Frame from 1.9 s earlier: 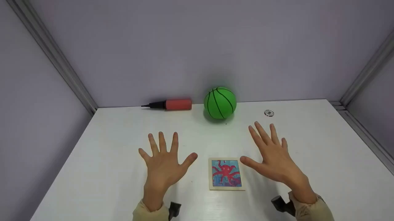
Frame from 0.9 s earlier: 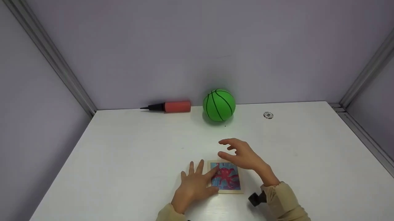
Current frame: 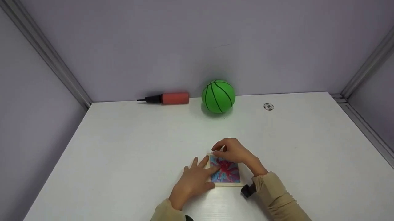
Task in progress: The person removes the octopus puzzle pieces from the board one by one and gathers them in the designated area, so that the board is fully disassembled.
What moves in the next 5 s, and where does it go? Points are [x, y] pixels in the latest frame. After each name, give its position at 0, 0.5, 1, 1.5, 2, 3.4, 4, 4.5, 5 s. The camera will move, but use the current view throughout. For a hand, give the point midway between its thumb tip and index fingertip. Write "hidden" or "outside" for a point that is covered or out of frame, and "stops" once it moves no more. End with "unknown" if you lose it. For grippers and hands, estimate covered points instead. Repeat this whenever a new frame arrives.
blue corner puzzle piece: [214, 160] [214, 160] [214, 160] [214, 160] [215, 159] [242, 148] [248, 149] stops
right hand: [214, 150] [214, 154] [214, 155] [214, 153] [215, 154] [243, 143] [248, 144] [249, 144] [245, 141]

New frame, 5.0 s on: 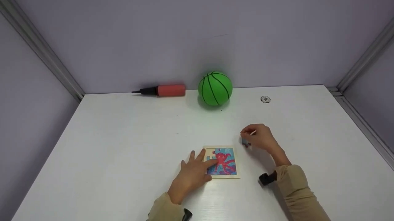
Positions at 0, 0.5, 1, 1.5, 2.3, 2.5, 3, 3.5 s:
blue edge puzzle piece with red tips: [220, 152] [220, 152] [220, 152] [220, 152] [219, 152] [219, 151] [220, 151] [227, 143]
right hand: [241, 134] [227, 141] [219, 147] [219, 147] [220, 148] [220, 147] [220, 149] [227, 141]

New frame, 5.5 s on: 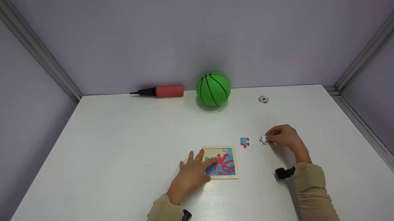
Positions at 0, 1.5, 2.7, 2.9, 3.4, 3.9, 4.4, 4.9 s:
blue corner puzzle piece with red tentacle: [228, 152] [228, 152] [228, 152] [228, 152] [229, 147] [245, 142] [274, 140] [285, 142]
right hand: [266, 136] [230, 143] [229, 147] [228, 148] [228, 145] [245, 138] [272, 137] [285, 136]

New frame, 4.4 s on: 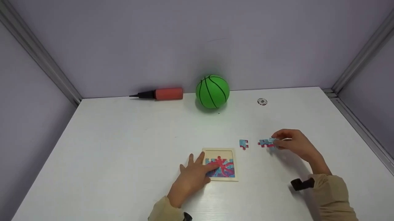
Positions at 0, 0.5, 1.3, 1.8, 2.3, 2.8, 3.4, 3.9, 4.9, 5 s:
blue corner puzzle piece with red tentacle: [273, 142] [284, 144] stops
left hand: [215, 171] [215, 170] [215, 170] [215, 170] [216, 177] [217, 180] [217, 180] unknown
right hand: [271, 139] [284, 138] [284, 140] [285, 139] [259, 137] [218, 146] [209, 156] stops

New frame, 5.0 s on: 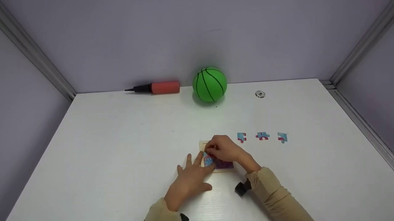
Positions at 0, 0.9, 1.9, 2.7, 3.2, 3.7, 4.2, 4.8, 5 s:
blue edge puzzle piece with red stripe: [207, 156] [208, 155] [227, 143] [247, 154] stops
right hand: [207, 150] [207, 151] [227, 140] [246, 150] [245, 150] [234, 145] [215, 146] stops

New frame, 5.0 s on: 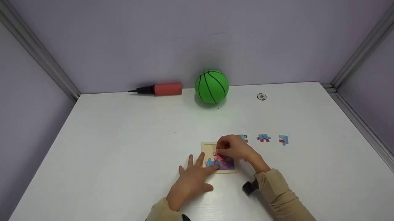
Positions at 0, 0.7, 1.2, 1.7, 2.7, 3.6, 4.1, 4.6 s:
red octopus body puzzle piece: [219, 156] [220, 153] [229, 146] [249, 145] [270, 153] stops
right hand: [218, 150] [218, 147] [228, 140] [248, 140] [269, 148] [255, 142] [225, 146] [223, 149]

